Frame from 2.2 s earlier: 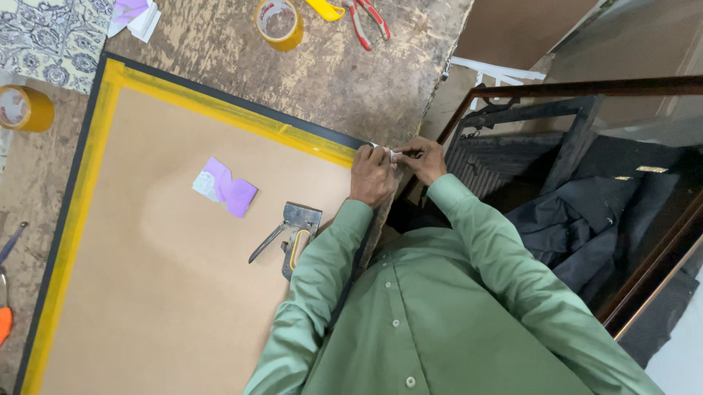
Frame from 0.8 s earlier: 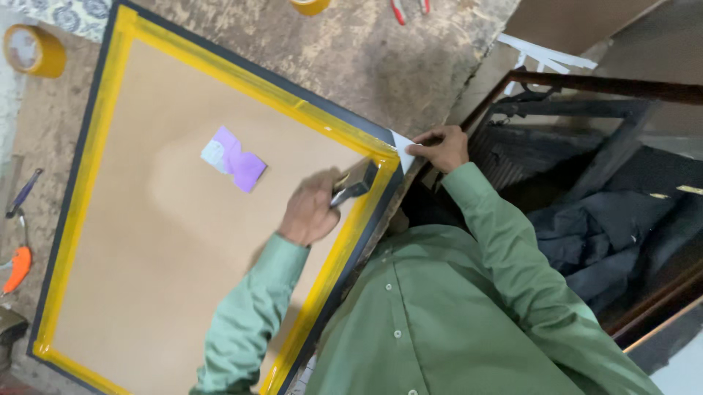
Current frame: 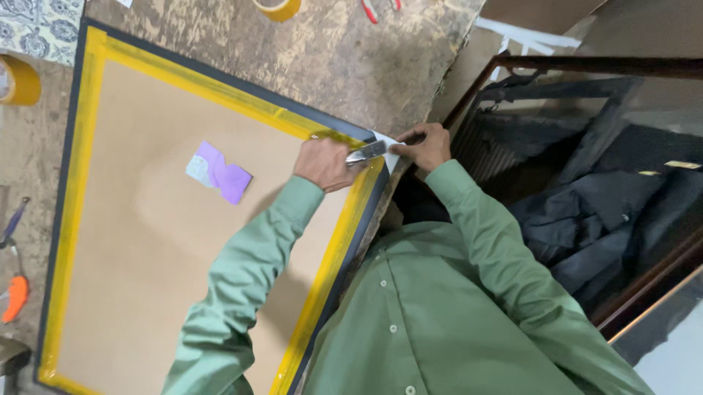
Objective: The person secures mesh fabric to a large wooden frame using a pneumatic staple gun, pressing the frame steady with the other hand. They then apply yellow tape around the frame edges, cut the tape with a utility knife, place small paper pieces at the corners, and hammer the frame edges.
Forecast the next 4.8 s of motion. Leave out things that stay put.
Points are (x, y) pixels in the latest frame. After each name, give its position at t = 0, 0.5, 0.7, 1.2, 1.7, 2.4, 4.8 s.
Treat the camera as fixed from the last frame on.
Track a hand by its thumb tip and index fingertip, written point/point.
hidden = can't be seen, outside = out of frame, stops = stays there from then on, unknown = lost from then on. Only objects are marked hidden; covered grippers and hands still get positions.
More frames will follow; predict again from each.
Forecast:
metal staple gun: (360, 154) (266, 260) (270, 275) (261, 292) (261, 292) hidden (80, 73)
purple and white paper corner piece: (389, 151) (398, 148) (408, 167) (403, 179) stops
purple and white paper corner piece: (219, 172) (219, 172) (219, 172) (237, 174) (199, 111) (108, 31) hidden
left hand: (365, 163)/(338, 162) (275, 262)/(263, 263) (277, 269)/(270, 266) (270, 195)/(245, 175) (219, 143)/(200, 133) (104, 38)/(97, 23) (131, 89)/(103, 81)
right hand: (395, 149)/(402, 139) (396, 143)/(405, 127) (407, 157)/(414, 141) (305, 204)/(301, 179) (222, 110)/(220, 104) (126, 32)/(124, 20) unknown

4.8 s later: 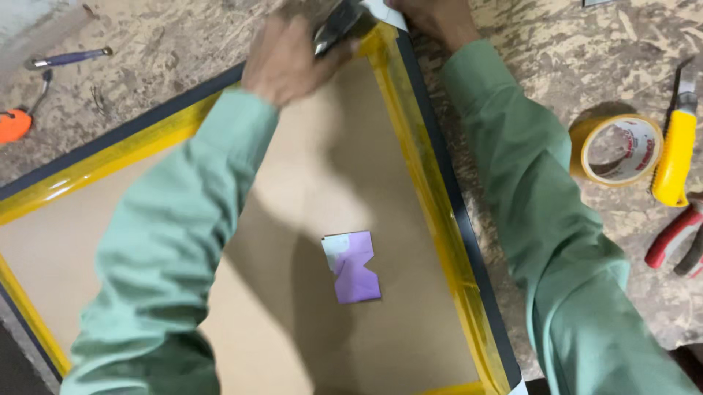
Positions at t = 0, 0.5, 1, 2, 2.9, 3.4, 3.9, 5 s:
metal staple gun: (333, 29) (350, 19) (252, 140) (76, 357) (71, 382) stops
purple and white paper corner piece: (351, 267) (351, 267) (351, 267) (157, 370) outside outside stops
left hand: (347, 61)/(324, 22) (363, 38)/(348, 12) (260, 156)/(241, 138) (107, 354)/(60, 348) outside outside outside/(172, 394) outside

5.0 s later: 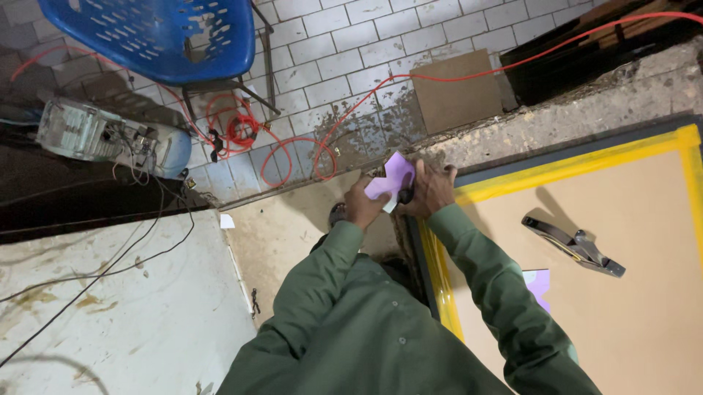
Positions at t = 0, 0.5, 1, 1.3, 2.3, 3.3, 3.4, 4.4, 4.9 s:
purple and white paper corner piece: (391, 180) (390, 181) (390, 185) (394, 184) (393, 187) (392, 188) (393, 188) (402, 193) (400, 194)
left hand: (391, 193)/(379, 182) (395, 196)/(384, 187) (390, 199)/(386, 203) (395, 199)/(387, 197) (393, 202)/(382, 184) (392, 204)/(379, 178) (393, 206)/(379, 178) (400, 206)/(390, 213) (403, 207)/(392, 204)
right hand: (397, 208)/(417, 166) (400, 173)/(407, 153) (394, 171)/(390, 159) (399, 178)/(402, 162) (401, 212)/(412, 184) (403, 210)/(414, 182) (404, 209)/(414, 179) (410, 182)/(425, 178) (415, 188)/(417, 182)

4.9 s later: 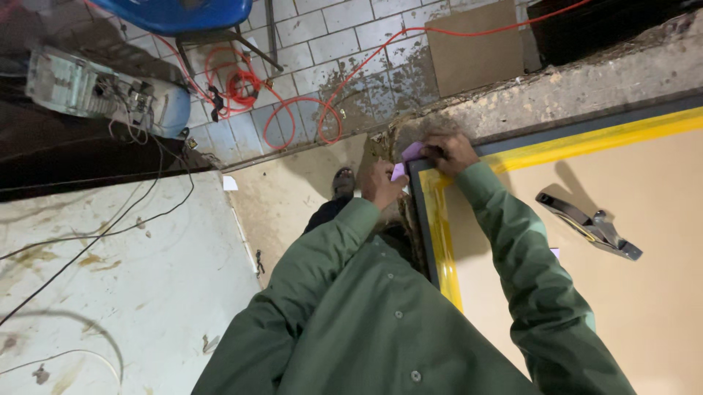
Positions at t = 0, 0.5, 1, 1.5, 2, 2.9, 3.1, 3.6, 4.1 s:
metal staple gun: (590, 227) (590, 227) (590, 227) (590, 227) (600, 238) (385, 165) (388, 165) (390, 130) (492, 175)
purple and white paper corner piece: (405, 160) (423, 161) (431, 172) (472, 174) (471, 176) (469, 180) (471, 179) (488, 203) (488, 203)
left hand: (408, 174)/(397, 170) (420, 201)/(408, 174) (412, 183)/(402, 157) (424, 168)/(416, 157) (583, 251)/(581, 237) (383, 178)/(368, 154) (381, 175)/(364, 154) (388, 145)/(365, 125) (473, 177)/(471, 156)
right hand: (422, 153)/(424, 148) (412, 162)/(413, 138) (419, 176)/(412, 165) (404, 186)/(415, 170) (411, 190)/(423, 168) (392, 186)/(403, 167) (391, 186)/(401, 168) (397, 183)/(423, 152) (380, 183)/(416, 152)

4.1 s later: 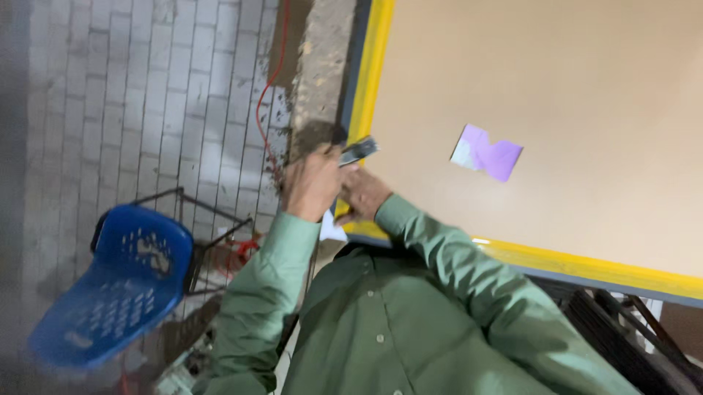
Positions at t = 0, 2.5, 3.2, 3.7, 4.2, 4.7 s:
metal staple gun: (351, 154) (391, 133) (391, 133) (391, 133) (391, 133) (438, 212)
purple and white paper corner piece: (487, 153) outside outside outside outside outside
left hand: (353, 164)/(337, 154) outside outside outside outside (430, 254)/(430, 202)
right hand: (339, 227)/(327, 184) outside outside outside outside outside

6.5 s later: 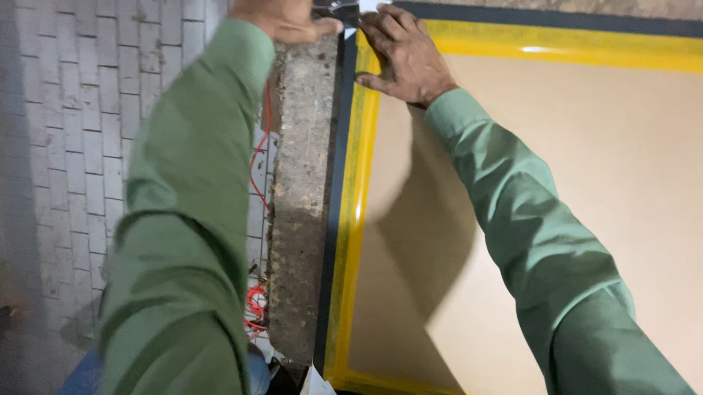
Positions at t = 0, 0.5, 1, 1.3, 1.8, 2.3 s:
metal staple gun: hidden (277, 150) (331, 11) (331, 7) (336, 9) (436, 300)
right hand: (357, 81)/(361, 18) (360, 109)/(374, 44) (351, 151)/(355, 75) (353, 155)/(356, 79) (349, 151)/(355, 74) (427, 310)/(413, 257)

